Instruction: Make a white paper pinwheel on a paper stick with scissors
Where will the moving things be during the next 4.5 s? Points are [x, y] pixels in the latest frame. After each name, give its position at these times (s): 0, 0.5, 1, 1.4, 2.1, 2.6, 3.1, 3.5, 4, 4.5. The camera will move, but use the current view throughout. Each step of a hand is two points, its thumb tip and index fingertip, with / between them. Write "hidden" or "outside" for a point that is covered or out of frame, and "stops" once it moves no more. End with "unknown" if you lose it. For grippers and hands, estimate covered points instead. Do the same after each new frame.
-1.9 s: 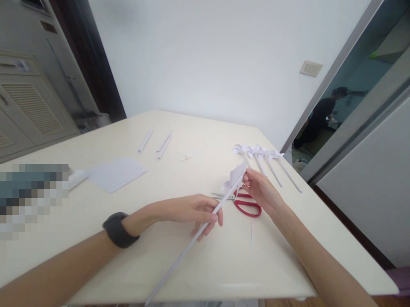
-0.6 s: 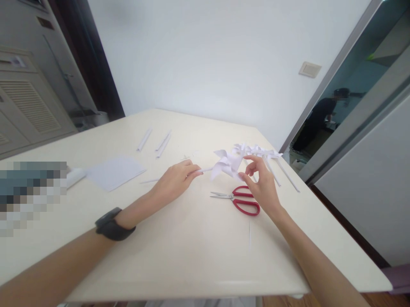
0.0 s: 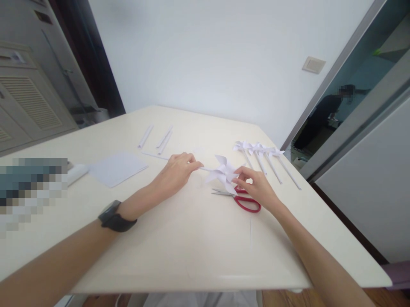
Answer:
white paper pinwheel on a stick: [224, 174] [222, 177] [224, 180] [220, 166] [226, 161] [227, 165] [228, 167] [228, 165] [230, 165] [234, 159]
left hand: [195, 168]/[203, 170] [190, 166]/[202, 169] [188, 168]/[202, 172] [185, 169]/[195, 173] [205, 174]/[207, 180] [205, 178]/[208, 182] [206, 180]/[209, 184] [207, 181]/[210, 185] [207, 181]/[210, 184] [209, 177]/[211, 178]
right hand: [237, 179]/[234, 179] [236, 181]/[232, 182] [234, 183]/[232, 186] [239, 176]/[236, 170] [239, 174]/[242, 161] [237, 177]/[236, 169] [237, 176]/[237, 174] [238, 173]/[234, 176] [240, 171]/[237, 175] [240, 170]/[235, 172]

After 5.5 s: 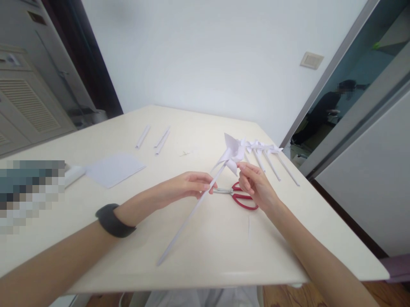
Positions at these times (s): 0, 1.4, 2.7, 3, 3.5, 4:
white paper pinwheel on a stick: [232, 154] [219, 166] [190, 146] [189, 143] [204, 155] [203, 157]
left hand: [213, 187]/[216, 190] [221, 206]/[224, 207] [212, 175]/[217, 178] [208, 178]/[210, 171] [185, 152]/[191, 154] [195, 154]/[201, 160]
right hand: [241, 165]/[237, 172] [230, 173]/[226, 174] [213, 200]/[214, 210] [224, 183]/[221, 194] [243, 171]/[239, 185] [242, 173]/[238, 187]

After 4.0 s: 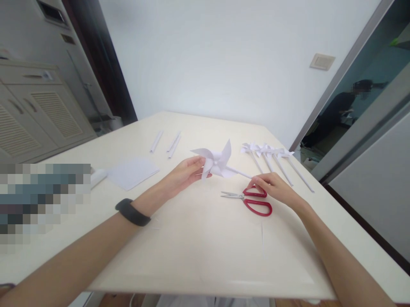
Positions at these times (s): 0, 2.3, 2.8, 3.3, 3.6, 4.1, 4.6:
white paper pinwheel on a stick: [215, 162] [213, 155] [214, 155] [214, 156] [210, 163] [208, 166] [207, 168]

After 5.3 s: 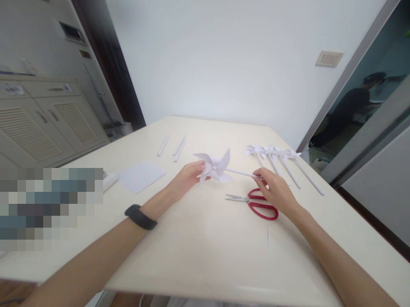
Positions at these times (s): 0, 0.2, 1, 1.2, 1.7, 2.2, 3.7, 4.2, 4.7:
white paper pinwheel on a stick: [214, 167] [215, 167] [211, 168] [206, 164] [212, 171] [223, 189] [228, 198] [230, 198] [231, 201]
left hand: [208, 168]/[214, 168] [206, 170]/[215, 167] [211, 171]/[214, 170] [207, 168]/[209, 167] [213, 174]/[216, 173] [228, 194]/[231, 191] [231, 198]/[231, 200] [228, 200]/[228, 202] [231, 205]/[232, 203]
right hand: [256, 179]/[254, 180] [256, 178]/[255, 180] [251, 183]/[249, 185] [247, 188]/[244, 190] [242, 191]/[236, 183] [241, 194]/[237, 189] [248, 187]/[239, 186] [248, 189]/[238, 182] [244, 198]/[236, 196]

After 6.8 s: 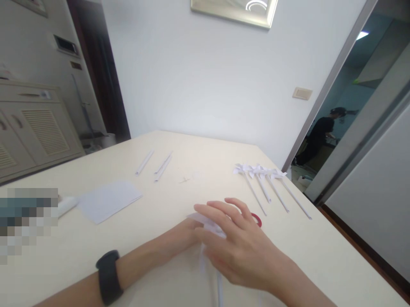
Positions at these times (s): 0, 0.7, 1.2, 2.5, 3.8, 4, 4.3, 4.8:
white paper pinwheel on a stick: [213, 228] [210, 230] [211, 226] [188, 188] [219, 161] [216, 153] [218, 150] [227, 149]
left hand: [209, 224]/[215, 235] [254, 219]/[215, 198] [215, 216]/[219, 222] [195, 192]/[195, 194] [216, 229]/[219, 217] [212, 221]/[217, 209] [214, 221]/[216, 213] [216, 232]/[218, 226]
right hand: [213, 245]/[197, 235] [213, 236]/[208, 240] [218, 242]/[204, 232] outside [208, 240]/[209, 236] [207, 251]/[208, 243] [208, 253]/[206, 247] [210, 246]/[205, 250]

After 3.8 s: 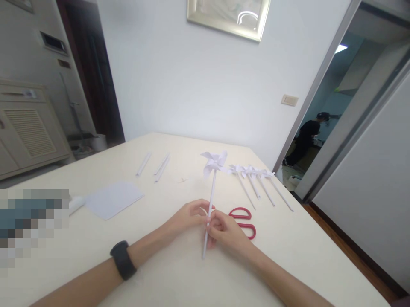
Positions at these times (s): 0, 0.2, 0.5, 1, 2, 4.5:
white paper pinwheel on a stick: [215, 163] [212, 156] [214, 154] [221, 153] [222, 143] hidden
left hand: [213, 219]/[215, 210] [210, 212]/[213, 203] [211, 213]/[213, 207] [213, 221]/[214, 217] [207, 213]/[209, 210] [209, 216]/[208, 220]
right hand: [206, 229]/[207, 226] [205, 237]/[206, 231] [206, 239]/[205, 235] [208, 234]/[203, 237] [217, 219]/[211, 220] unknown

